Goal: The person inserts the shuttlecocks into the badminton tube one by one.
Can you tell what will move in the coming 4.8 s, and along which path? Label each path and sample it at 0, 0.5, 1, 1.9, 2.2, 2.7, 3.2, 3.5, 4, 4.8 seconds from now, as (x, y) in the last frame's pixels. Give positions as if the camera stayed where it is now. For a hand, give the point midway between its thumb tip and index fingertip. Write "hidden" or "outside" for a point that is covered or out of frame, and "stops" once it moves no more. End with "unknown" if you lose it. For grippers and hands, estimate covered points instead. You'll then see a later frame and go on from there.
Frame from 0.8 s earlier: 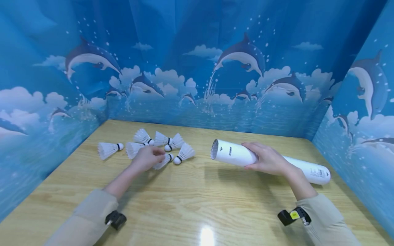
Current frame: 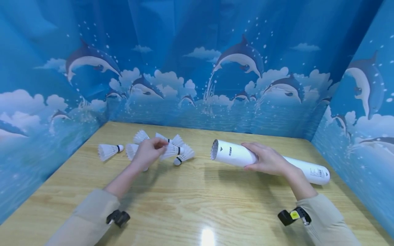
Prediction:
white shuttlecock: (172, 151) (180, 147) (195, 150) (204, 152) (205, 152) (206, 152) (205, 153) (204, 152) (205, 152) (208, 151)
left hand: (166, 146) (173, 144) (188, 146) (202, 148) (202, 145) (201, 146) (202, 147) (201, 147) (202, 147) (209, 152)
right hand: (241, 156) (240, 157) (239, 158) (237, 158) (237, 158) (238, 159) (237, 160) (236, 159) stops

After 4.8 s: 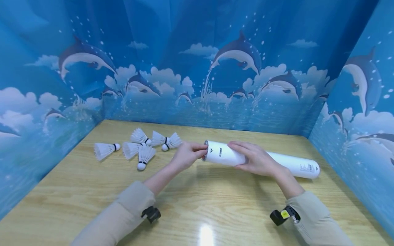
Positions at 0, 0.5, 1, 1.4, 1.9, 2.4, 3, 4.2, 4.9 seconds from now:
white shuttlecock: (145, 156) (145, 156) (145, 156) (145, 156) (145, 156) (145, 156) (144, 160) (152, 165) (169, 150)
left hand: (207, 150) (208, 149) (199, 151) (178, 146) (155, 140) (148, 143) (145, 152) (150, 157) (163, 146)

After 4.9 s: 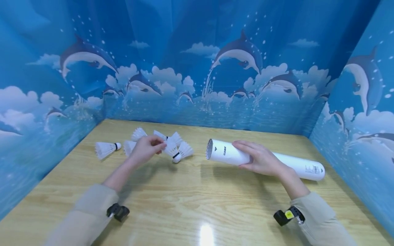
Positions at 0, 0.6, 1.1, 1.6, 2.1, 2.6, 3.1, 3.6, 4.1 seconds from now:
white shuttlecock: (172, 149) (186, 147) (197, 143) (206, 145) (206, 146) (207, 146) stops
left hand: (164, 145) (177, 145) (188, 142) (198, 145) (200, 151) (202, 152) (207, 154) stops

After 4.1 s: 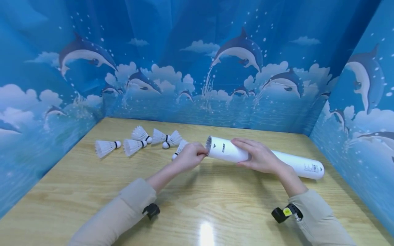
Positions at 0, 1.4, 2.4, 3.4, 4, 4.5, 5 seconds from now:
white shuttlecock: (134, 146) (134, 146) (137, 146) (160, 145) (180, 143) (194, 146) (202, 147)
left hand: (208, 155) (138, 141) (132, 150) (153, 146) (173, 144) (187, 146) (197, 148)

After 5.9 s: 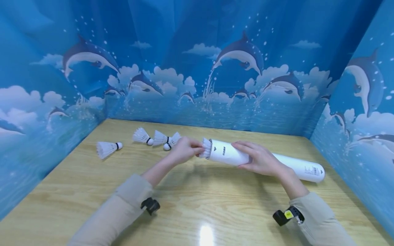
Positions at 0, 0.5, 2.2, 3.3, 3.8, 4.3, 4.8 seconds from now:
white shuttlecock: (108, 149) (108, 149) (108, 149) (108, 149) (111, 148) (111, 147) (122, 141)
left hand: (205, 150) (210, 153) (146, 138) (99, 144) (104, 149) (103, 147) (114, 140)

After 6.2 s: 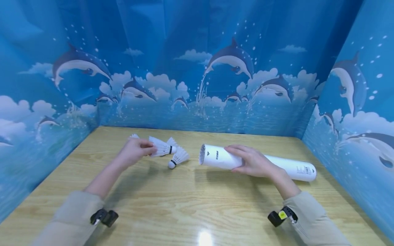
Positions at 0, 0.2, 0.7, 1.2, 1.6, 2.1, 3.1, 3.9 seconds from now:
white shuttlecock: (163, 148) (170, 150) (183, 152) (191, 154) (195, 154) (199, 154) (200, 153) (204, 152)
left hand: (156, 149) (162, 151) (176, 153) (184, 154) (191, 154) (196, 157) (199, 155) (206, 155)

